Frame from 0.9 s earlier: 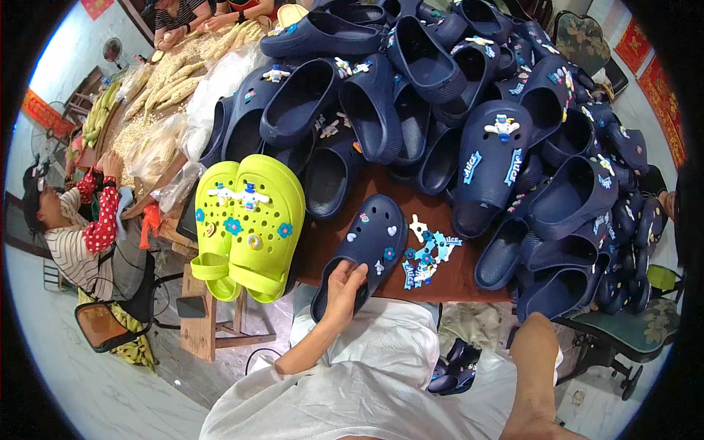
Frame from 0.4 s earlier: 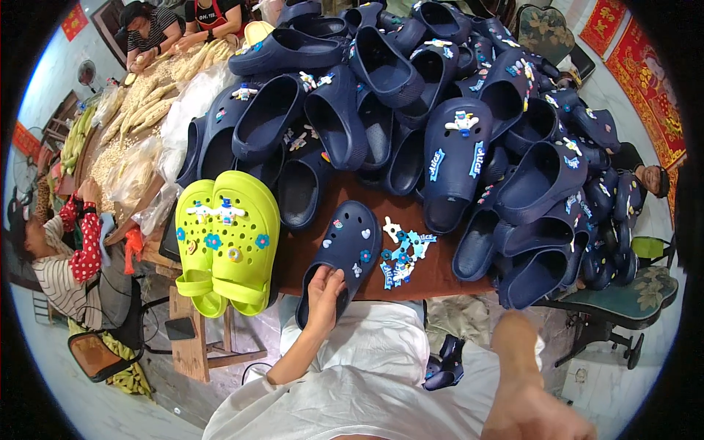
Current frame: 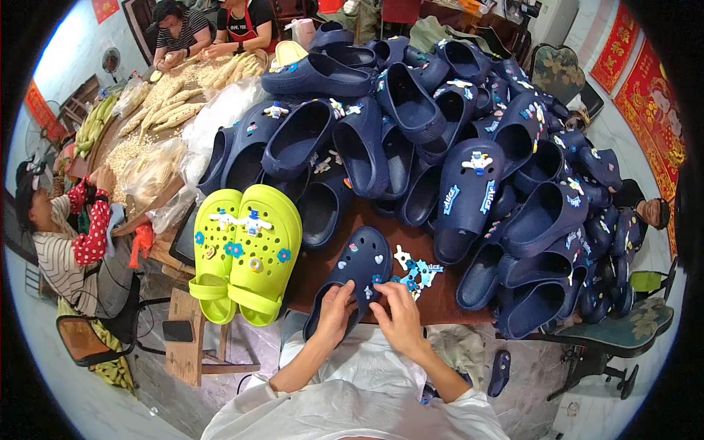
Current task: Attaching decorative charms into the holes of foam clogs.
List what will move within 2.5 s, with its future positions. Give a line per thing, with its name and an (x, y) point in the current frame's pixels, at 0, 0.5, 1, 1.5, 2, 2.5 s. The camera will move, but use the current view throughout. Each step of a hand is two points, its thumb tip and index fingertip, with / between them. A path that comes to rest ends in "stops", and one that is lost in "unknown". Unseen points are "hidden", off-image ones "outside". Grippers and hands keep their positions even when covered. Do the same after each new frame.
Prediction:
right hand: (375, 304)/(380, 288) (371, 293)/(372, 286) (372, 295)/(373, 285) (405, 272)/(412, 259) (452, 237)/(460, 227) (463, 216)/(459, 208)

